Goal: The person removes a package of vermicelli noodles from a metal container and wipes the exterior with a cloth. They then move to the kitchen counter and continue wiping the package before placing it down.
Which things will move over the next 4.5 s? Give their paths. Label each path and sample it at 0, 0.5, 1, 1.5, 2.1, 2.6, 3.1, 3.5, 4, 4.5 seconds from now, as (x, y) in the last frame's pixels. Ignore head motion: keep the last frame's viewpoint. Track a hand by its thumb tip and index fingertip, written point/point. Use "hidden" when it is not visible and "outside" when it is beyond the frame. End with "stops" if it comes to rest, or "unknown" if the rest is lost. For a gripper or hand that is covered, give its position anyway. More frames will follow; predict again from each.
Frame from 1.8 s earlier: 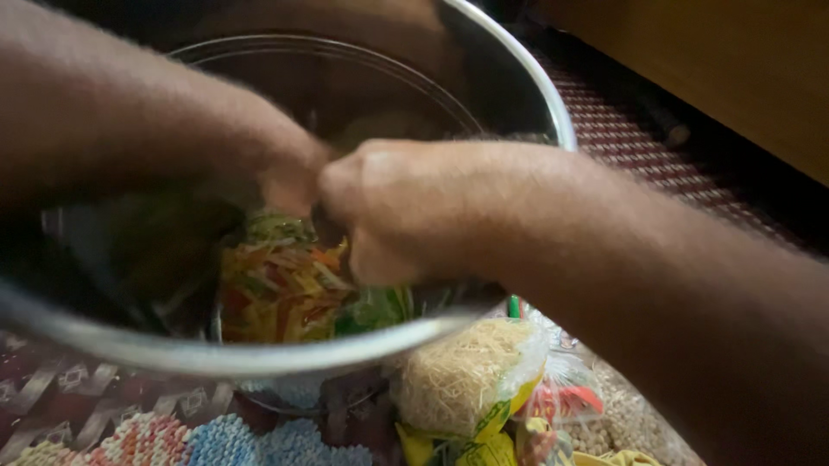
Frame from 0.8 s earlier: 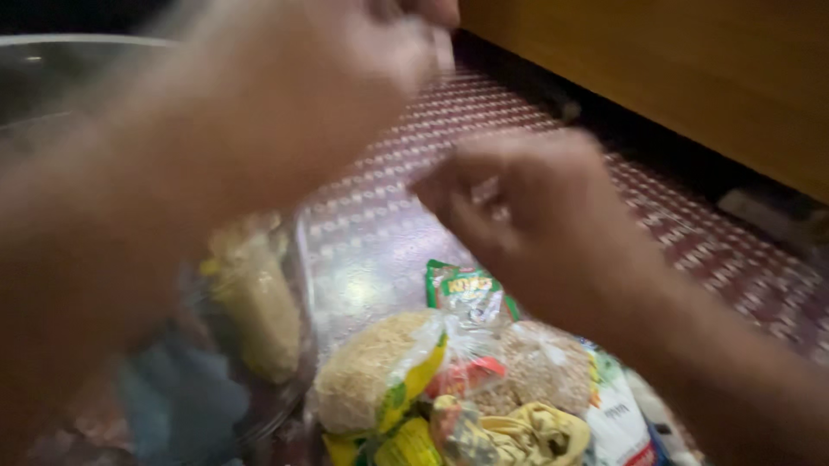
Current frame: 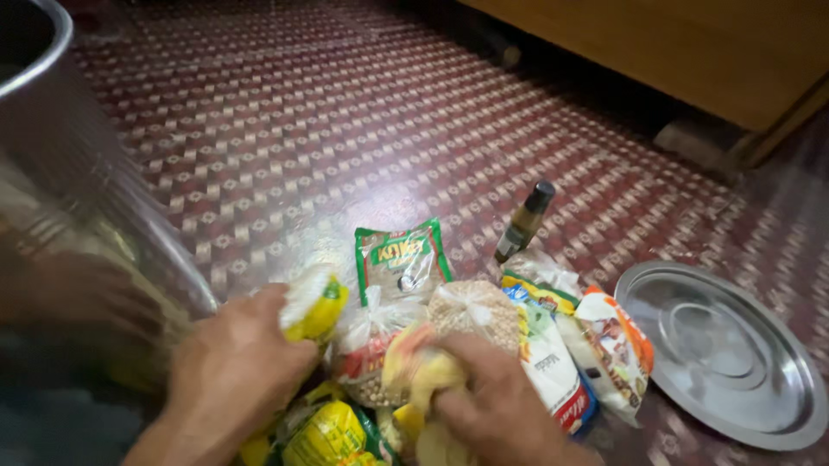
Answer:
yellow and clear noodle packet: (304, 317) (360, 306) (389, 325) (398, 325) (402, 331) (382, 329) hidden hidden hidden hidden
pale yellow cloth: (425, 375) (407, 318) (460, 291) (470, 285) (463, 291) (431, 305) hidden hidden hidden hidden
left hand: (301, 340)/(282, 288) (351, 309)/(332, 308) (369, 309)/(369, 300) (365, 315)/(360, 311) (372, 314)/(371, 304) (386, 338)/(390, 313) unknown
right hand: (445, 388)/(431, 349) (406, 326)/(430, 250) (438, 309)/(459, 263) (449, 302)/(454, 263) (463, 309)/(466, 259) (433, 338)/(425, 271) unknown

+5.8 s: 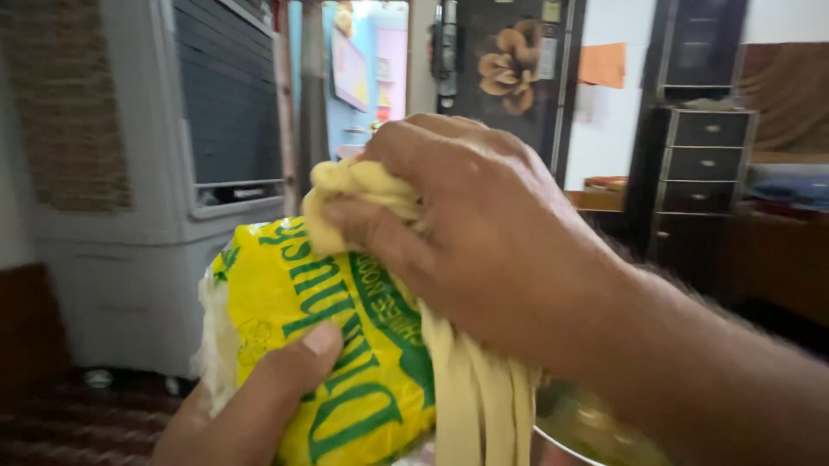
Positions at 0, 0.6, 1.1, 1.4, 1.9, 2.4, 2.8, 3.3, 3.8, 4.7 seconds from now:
yellow and clear noodle packet: (330, 343) (140, 327) (146, 312) (310, 284) (346, 304) (545, 363) (458, 358) (365, 297) (380, 353) (552, 289)
pale yellow cloth: (369, 214) (161, 130) hidden (405, 25) (462, 302) (697, 186) outside (711, 359) (593, 299) (801, 135)
left hand: (305, 318)/(299, 257) (114, 313)/(110, 201) (115, 290)/(133, 211) (272, 277)/(238, 187) (551, 369)/(493, 259) (521, 371)/(466, 265) (473, 370)/(420, 254) (470, 355)/(417, 236) (463, 358)/(412, 229) (580, 283)/(551, 186)
right hand: (313, 222)/(340, 187) (111, 168)/(104, 59) unknown

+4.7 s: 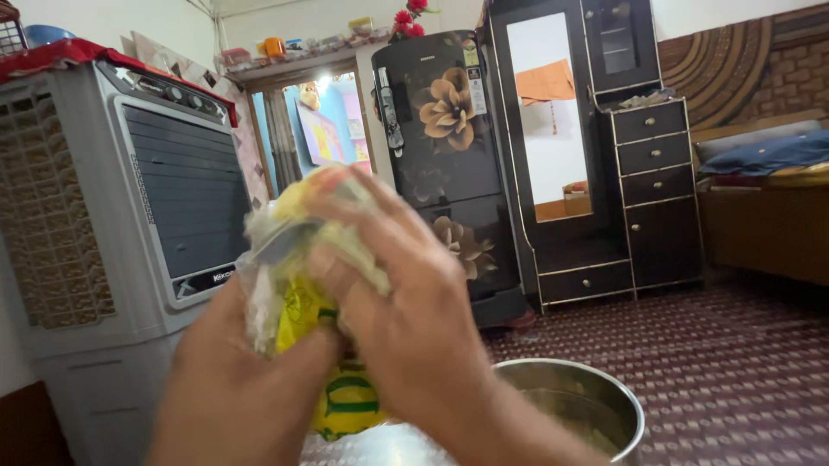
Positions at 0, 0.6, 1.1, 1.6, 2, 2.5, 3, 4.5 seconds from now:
yellow and clear noodle packet: (317, 330) (333, 349) (333, 278) (389, 268) (425, 189) (477, 160) (536, 314) (520, 386)
pale yellow cloth: (311, 233) (321, 249) (357, 230) (446, 170) (530, 78) (555, 88) (592, 268) (541, 367)
left hand: (328, 323)/(318, 256) (341, 329)/(321, 260) (361, 316)/(340, 235) (400, 285)/(372, 206) (415, 191)/(384, 134) (483, 142)/(460, 87) (530, 317)/(520, 287) (526, 391)/(508, 384)
right hand: (311, 269)/(306, 212) (332, 285)/(328, 218) (366, 253)/(366, 193) (446, 218)/(446, 144) (525, 133)/(526, 47) (568, 123)/(570, 27) (606, 279)/(600, 242) (542, 378)/(538, 357)

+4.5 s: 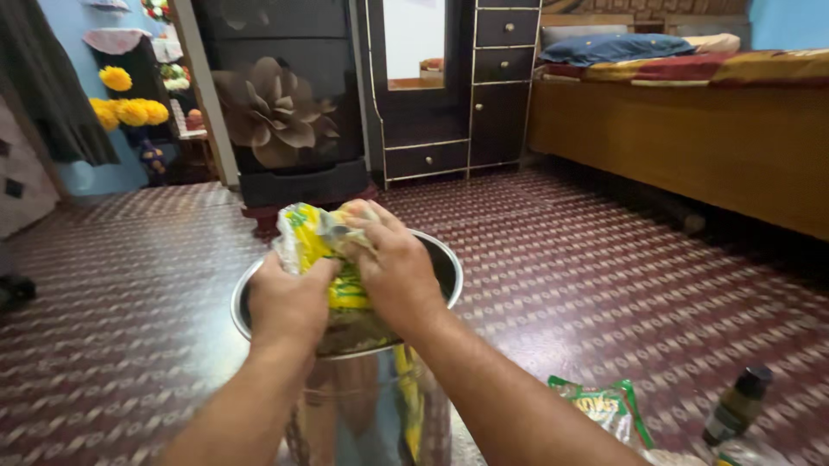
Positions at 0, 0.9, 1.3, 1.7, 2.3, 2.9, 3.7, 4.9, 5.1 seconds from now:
yellow and clear noodle packet: (324, 256) (329, 261) (320, 265) (317, 262) (320, 260) (317, 238) (350, 256) (342, 272) (327, 286)
pale yellow cloth: (350, 229) (361, 234) (318, 241) (331, 235) (318, 238) (409, 226) (414, 216) (377, 228) (335, 238)
left hand: (329, 262)/(308, 255) (334, 261)/(305, 252) (327, 257)/(303, 253) (330, 259)/(304, 256) (336, 254)/(317, 244) (313, 254)/(284, 223) (355, 259)/(303, 213) (333, 290)/(321, 240) (331, 284)/(307, 239)
right hand: (349, 244)/(348, 217) (364, 246)/(364, 219) (334, 256)/(329, 225) (337, 256)/(331, 219) (344, 257)/(330, 222) (402, 220)/(420, 233) (397, 233)/(418, 197) (380, 245)/(373, 223) (361, 255)/(343, 213)

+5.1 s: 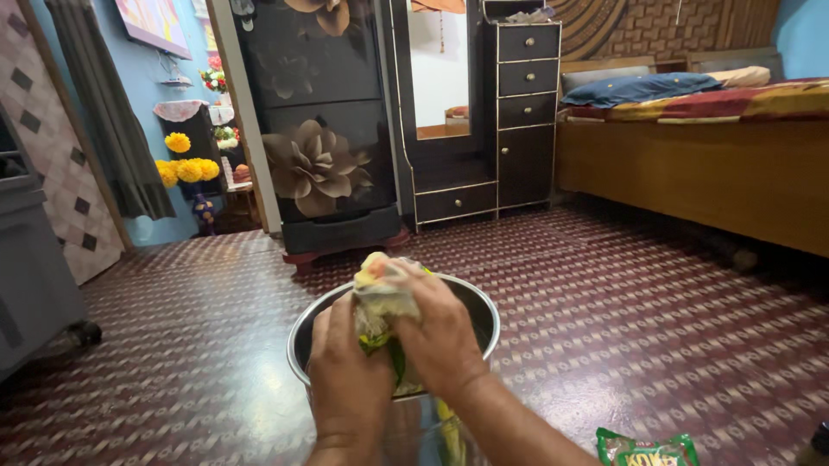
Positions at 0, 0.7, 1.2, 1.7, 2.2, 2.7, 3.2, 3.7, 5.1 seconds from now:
yellow and clear noodle packet: (376, 334) (397, 303) (407, 294) (393, 317) (377, 349) (381, 333) (383, 341) (387, 318) (365, 326)
pale yellow cloth: (383, 290) (455, 267) (491, 258) (435, 242) (372, 292) (375, 283) (366, 292) (390, 280) (374, 270)
left hand: (379, 331)/(358, 290) (404, 347)/(404, 285) (349, 243)/(317, 245) (382, 302)/(365, 280) (383, 317)/(351, 274) (384, 305)/(350, 271) (373, 315)/(356, 305) (376, 325)/(357, 280) (357, 293)/(336, 269)
right hand: (406, 305)/(390, 267) (432, 256)/(416, 275) (457, 261)/(421, 259) (425, 270)/(424, 244) (399, 308)/(374, 266) (394, 308)/(378, 274) (394, 315)/(372, 278) (409, 304)/(389, 263) (397, 310)/(379, 264)

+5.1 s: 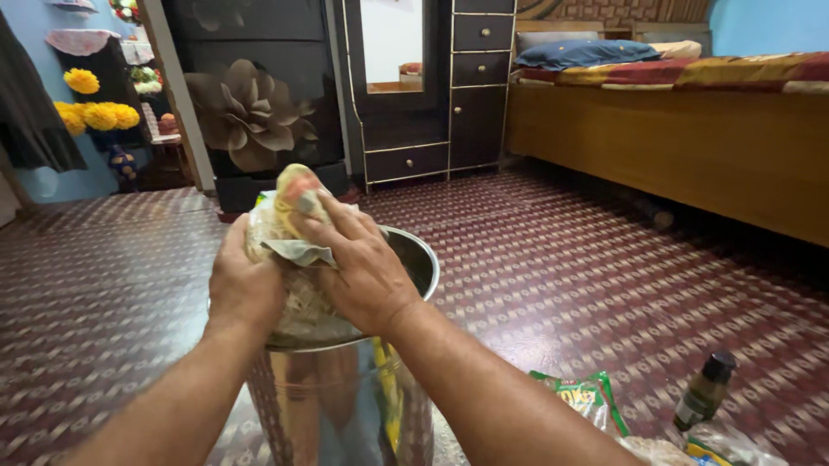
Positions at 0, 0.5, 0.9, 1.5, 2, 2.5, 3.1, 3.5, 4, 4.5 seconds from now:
yellow and clear noodle packet: (295, 278) (293, 278) (295, 277) (294, 276) (292, 278) (305, 280) (309, 276) (318, 264) (328, 270) (322, 271)
pale yellow cloth: (301, 214) (307, 221) (301, 221) (300, 224) (302, 225) (292, 217) (312, 212) (369, 227) (388, 216) (352, 196)
left hand: (284, 242)/(261, 217) (277, 243)/(247, 213) (284, 249)/(241, 213) (284, 251)/(241, 217) (285, 251)/(240, 216) (292, 258)/(261, 208) (308, 259)/(268, 210) (316, 274)/(284, 202) (324, 248)/(278, 229) (328, 278)/(279, 249)
right hand: (328, 258)/(306, 207) (324, 266)/(313, 224) (325, 268)/(297, 219) (323, 273)/(304, 224) (322, 271)/(305, 219) (326, 266)/(297, 210) (333, 258)/(319, 200) (367, 253)/(377, 209) (361, 235)/(400, 204) (345, 235)/(350, 177)

